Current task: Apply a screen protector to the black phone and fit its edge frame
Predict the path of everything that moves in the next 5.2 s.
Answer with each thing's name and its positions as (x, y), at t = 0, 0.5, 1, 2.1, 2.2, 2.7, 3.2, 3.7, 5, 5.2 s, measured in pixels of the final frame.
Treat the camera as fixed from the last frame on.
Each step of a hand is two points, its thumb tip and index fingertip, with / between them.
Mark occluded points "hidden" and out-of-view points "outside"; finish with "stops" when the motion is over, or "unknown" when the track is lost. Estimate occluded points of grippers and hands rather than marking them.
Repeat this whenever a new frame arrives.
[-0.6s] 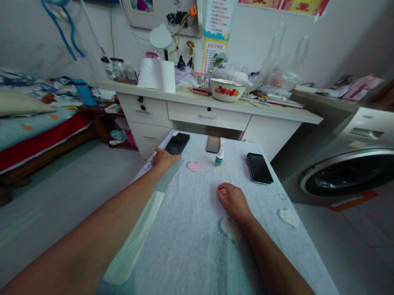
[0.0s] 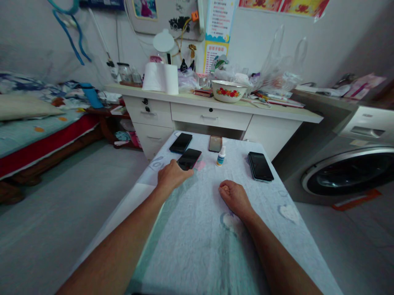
black phone with reddish edge: (188, 160) (203, 188) (212, 198) stops
left hand: (191, 171)/(178, 167) (205, 205)/(193, 190) (217, 223)/(203, 203) (209, 188)/(208, 180) (207, 186)/(208, 179) stops
right hand: (221, 189)/(219, 190) (222, 186)/(220, 189) (221, 187)/(221, 184) (222, 189)/(219, 189) (222, 193)/(218, 192) (221, 186)/(219, 186) (220, 176)/(218, 177) (210, 172)/(208, 175) (225, 185)/(222, 185) (225, 179)/(224, 180)

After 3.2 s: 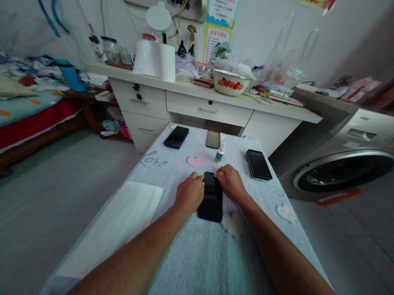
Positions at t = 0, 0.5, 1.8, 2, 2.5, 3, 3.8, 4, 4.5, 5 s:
right hand: (218, 174)/(216, 175) (208, 170)/(205, 173) (223, 184)/(221, 183) (223, 178)/(222, 178) (215, 171)/(212, 173) (214, 170)/(211, 172) (222, 186)/(219, 185) (222, 178)/(220, 178) (222, 179)/(220, 179) (220, 175)/(217, 175)

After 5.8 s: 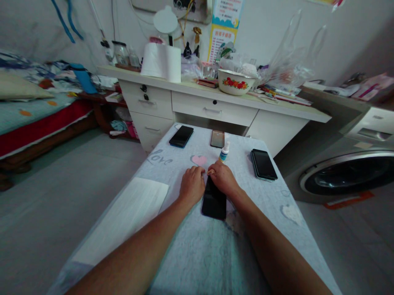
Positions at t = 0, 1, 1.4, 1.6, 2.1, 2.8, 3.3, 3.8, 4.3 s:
right hand: (211, 171)/(208, 173) (220, 173)/(216, 174) (216, 178)/(213, 179) (212, 183)/(209, 186) (215, 174)/(212, 176) (213, 181)/(208, 184) (213, 179)/(209, 182) (214, 172)/(212, 175) (211, 177)/(208, 180)

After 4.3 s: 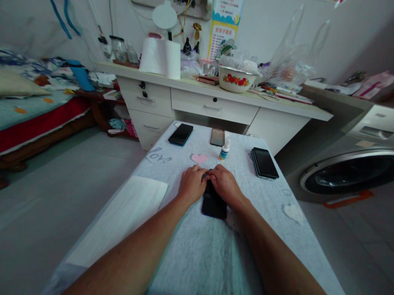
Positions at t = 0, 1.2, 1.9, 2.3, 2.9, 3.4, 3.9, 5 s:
right hand: (212, 176)/(208, 178) (216, 177)/(212, 179) (221, 189)/(215, 192) (224, 179)/(220, 180) (219, 189)/(213, 192) (224, 179)/(219, 180) (225, 181)/(220, 181) (223, 172)/(220, 175)

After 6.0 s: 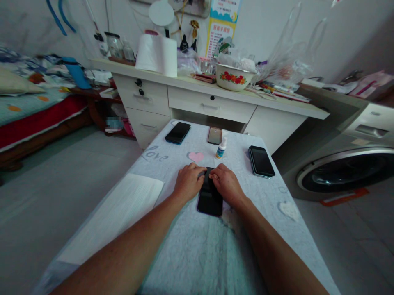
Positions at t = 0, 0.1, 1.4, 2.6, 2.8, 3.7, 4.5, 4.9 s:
right hand: (214, 175)/(210, 177) (215, 172)/(211, 174) (221, 168)/(218, 171) (222, 169)/(219, 172) (222, 170)/(219, 172) (214, 173)/(210, 174) (218, 171)/(214, 172) (217, 171)/(214, 172)

